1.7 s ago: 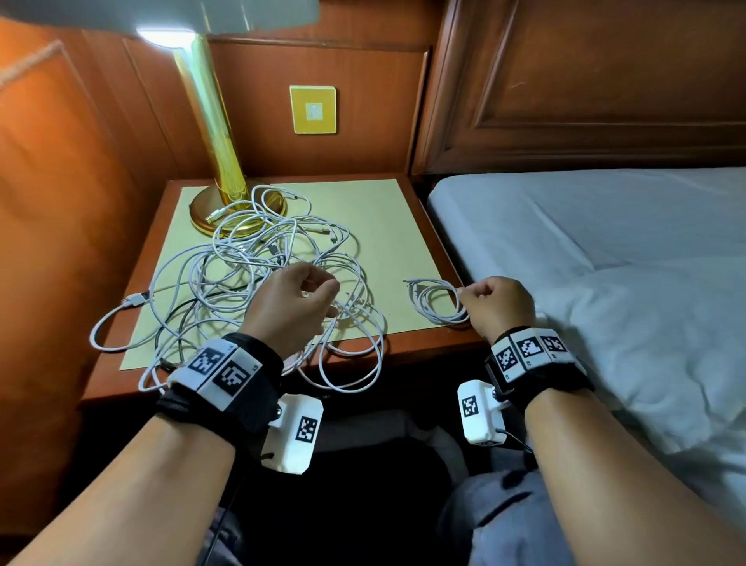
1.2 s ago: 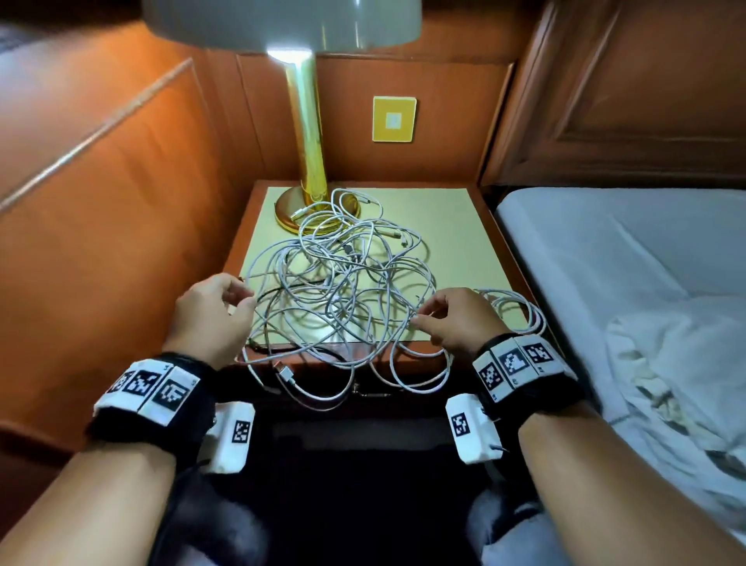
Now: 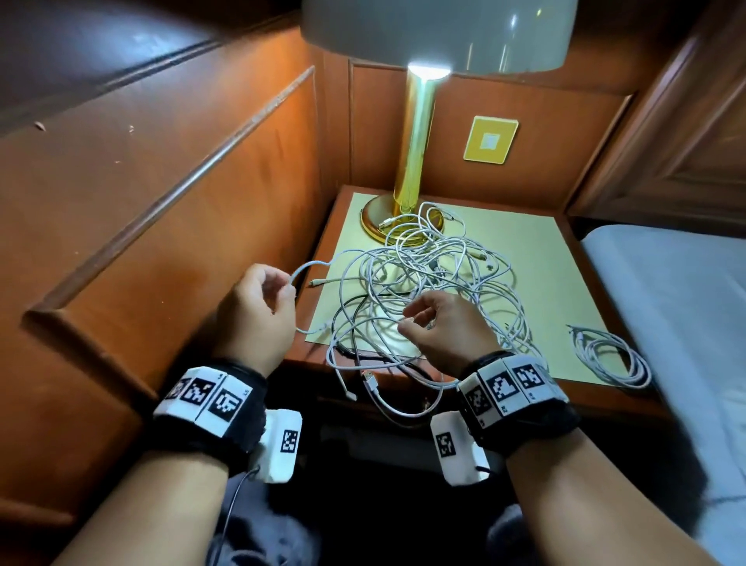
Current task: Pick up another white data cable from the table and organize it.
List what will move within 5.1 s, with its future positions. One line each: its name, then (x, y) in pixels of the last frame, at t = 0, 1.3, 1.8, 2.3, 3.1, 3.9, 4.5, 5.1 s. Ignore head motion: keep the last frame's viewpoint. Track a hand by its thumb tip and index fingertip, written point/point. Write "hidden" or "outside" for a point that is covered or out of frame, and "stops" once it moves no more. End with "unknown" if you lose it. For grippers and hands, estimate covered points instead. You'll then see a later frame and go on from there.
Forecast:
long white USB data cable: (367, 350) (391, 369) (390, 372) (394, 366) (412, 329) (420, 298) (402, 289) (420, 290)
left hand: (290, 285)/(287, 284) (371, 328)/(340, 328) (364, 327)/(339, 331) (352, 308)/(337, 314) (375, 327)/(376, 323) (325, 293)/(331, 290) (320, 277)/(329, 265) (352, 294)/(341, 303)
right hand: (398, 321)/(405, 313) (427, 422)/(417, 406) (435, 364)/(445, 368) (439, 358)/(445, 361) (453, 310)/(456, 320) (534, 260)/(535, 303) (435, 338)/(443, 324) (505, 265)/(485, 293)

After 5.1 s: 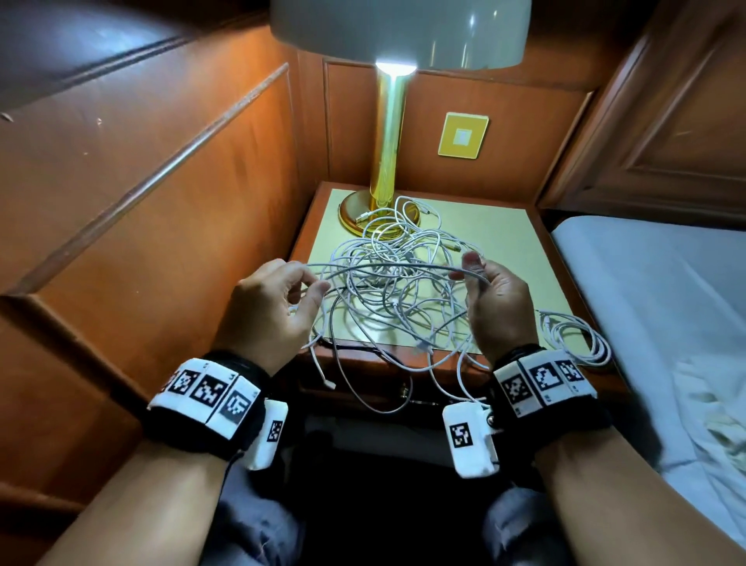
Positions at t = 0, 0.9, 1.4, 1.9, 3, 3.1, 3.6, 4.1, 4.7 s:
long white USB data cable: (390, 278) (393, 270) (400, 264) (412, 291) (417, 269) (419, 267) (477, 363) (437, 434) (441, 351)
left hand: (324, 282)/(314, 291) (348, 266)/(343, 272) (334, 269)/(330, 276) (364, 310)/(357, 311) (331, 279)/(335, 264) (331, 275)/(336, 263) (388, 367)/(408, 313) (358, 442)/(372, 431) (393, 341)/(395, 353)
right hand: (468, 252)/(451, 278) (398, 325)/(411, 322) (453, 264)/(465, 258) (484, 298)/(473, 249) (474, 283)/(486, 221) (479, 283)/(493, 219) (471, 386)/(470, 329) (501, 425)/(486, 425) (498, 374)/(490, 384)

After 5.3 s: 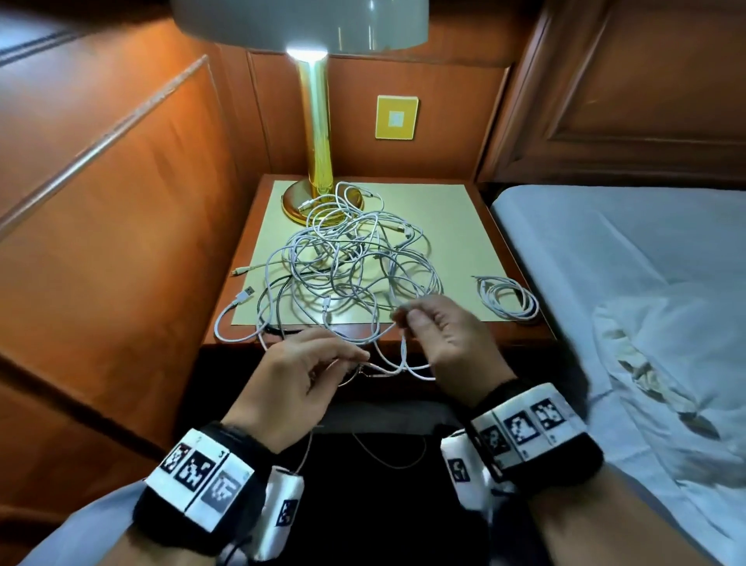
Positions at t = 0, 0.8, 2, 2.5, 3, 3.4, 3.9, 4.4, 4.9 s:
long white USB data cable: (382, 344) (344, 349) (350, 355) (357, 368) (386, 320) (406, 275) (375, 360) (367, 362) (357, 367)
left hand: (348, 360)/(364, 356) (328, 325)/(314, 317) (329, 326)/(333, 327) (341, 334)/(343, 331) (311, 324)/(310, 317) (310, 332)/(312, 329) (363, 367)/(367, 367) (349, 346)/(338, 329) (349, 344)/(357, 349)
right hand: (415, 313)/(397, 321) (377, 344)/(364, 346) (375, 355)/(368, 357) (370, 330)/(358, 355) (432, 284)/(432, 306) (458, 264)/(446, 280) (376, 331)/(381, 348) (380, 319)/(395, 339) (372, 305)/(390, 346)

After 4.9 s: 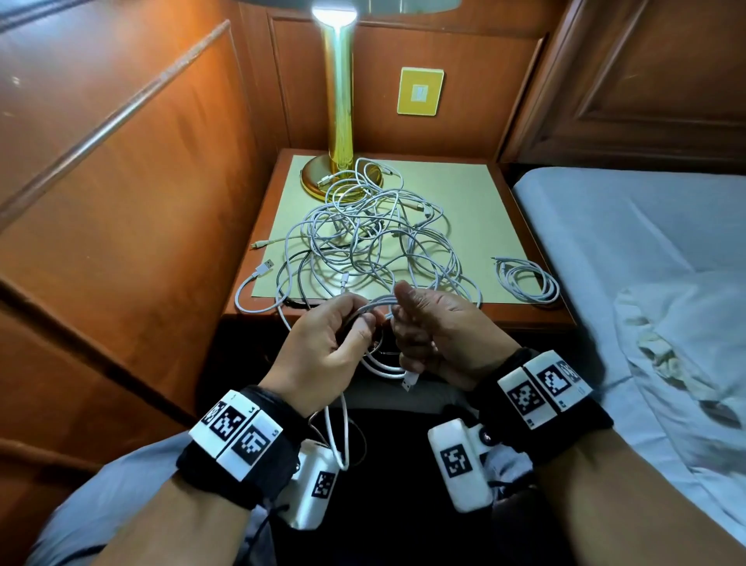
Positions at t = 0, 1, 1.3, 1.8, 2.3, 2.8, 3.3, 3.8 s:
long white USB data cable: (379, 338) (490, 261) (444, 284) (381, 347) (379, 330) (383, 321) (409, 285) (423, 282)
left hand: (372, 316)/(379, 322) (352, 343)/(354, 317) (351, 337)/(366, 336) (368, 306)/(355, 306) (372, 317)/(371, 325) (356, 292)/(343, 296) (333, 315)/(345, 311) (370, 351)/(390, 346)
right hand: (396, 278)/(413, 319) (558, 231)/(548, 257) (477, 247)/(480, 268) (383, 311)/(385, 336) (401, 279)/(417, 309) (411, 267)/(431, 300) (455, 239)/(452, 268) (449, 246)/(437, 272)

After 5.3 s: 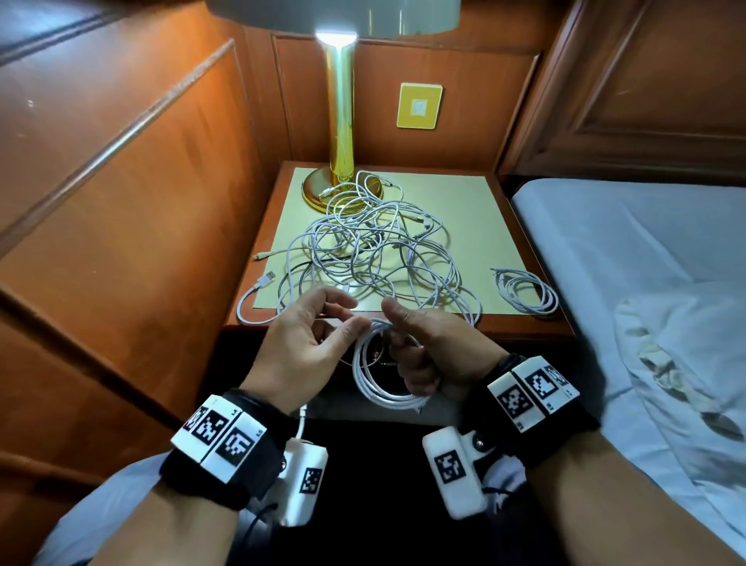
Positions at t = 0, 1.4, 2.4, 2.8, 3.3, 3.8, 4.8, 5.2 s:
long white USB data cable: (381, 364) (375, 334) (365, 327) (370, 323) (383, 317) (382, 316) (428, 292) (389, 349)
left hand: (371, 319)/(356, 308) (356, 317)/(348, 315) (372, 339)/(358, 317) (365, 346)/(353, 317) (356, 331)/(354, 300) (360, 321)/(350, 294) (382, 364)/(417, 355) (385, 336)/(357, 303)
right hand: (390, 296)/(405, 336) (404, 275)/(416, 313) (387, 281)/(379, 309) (382, 279)/(384, 308) (413, 263)/(411, 302) (411, 260)/(412, 302) (440, 264)/(437, 284) (385, 310)/(391, 334)

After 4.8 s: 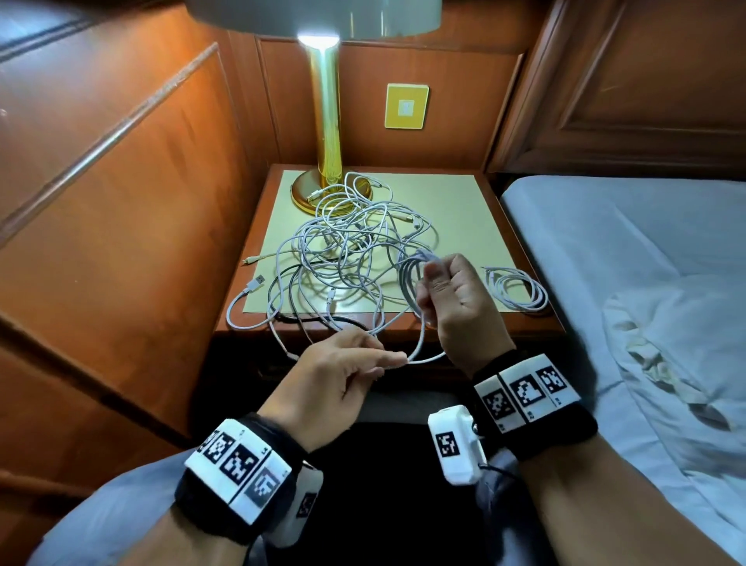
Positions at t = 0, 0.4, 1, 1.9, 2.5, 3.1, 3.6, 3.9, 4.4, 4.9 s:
long white USB data cable: (415, 292) (378, 351) (367, 356) (374, 342) (360, 345) (362, 328) (380, 309) (374, 309) (359, 302) (386, 290)
left hand: (371, 366)/(406, 355) (373, 338)/(344, 305) (357, 311)/(352, 321) (327, 315)/(333, 310) (334, 314)/(342, 315) (356, 338)/(345, 312) (370, 348)/(356, 330) (366, 328)/(371, 323) (334, 306)/(337, 310) (341, 303)/(340, 301)
right hand: (426, 264)/(424, 284) (373, 312)/(380, 335) (368, 300)/(358, 325) (387, 284)/(407, 314) (367, 292)/(376, 328) (376, 288)/(378, 313) (411, 264)/(407, 292) (404, 268)/(398, 294) (386, 292)/(381, 298) (411, 293)/(408, 293)

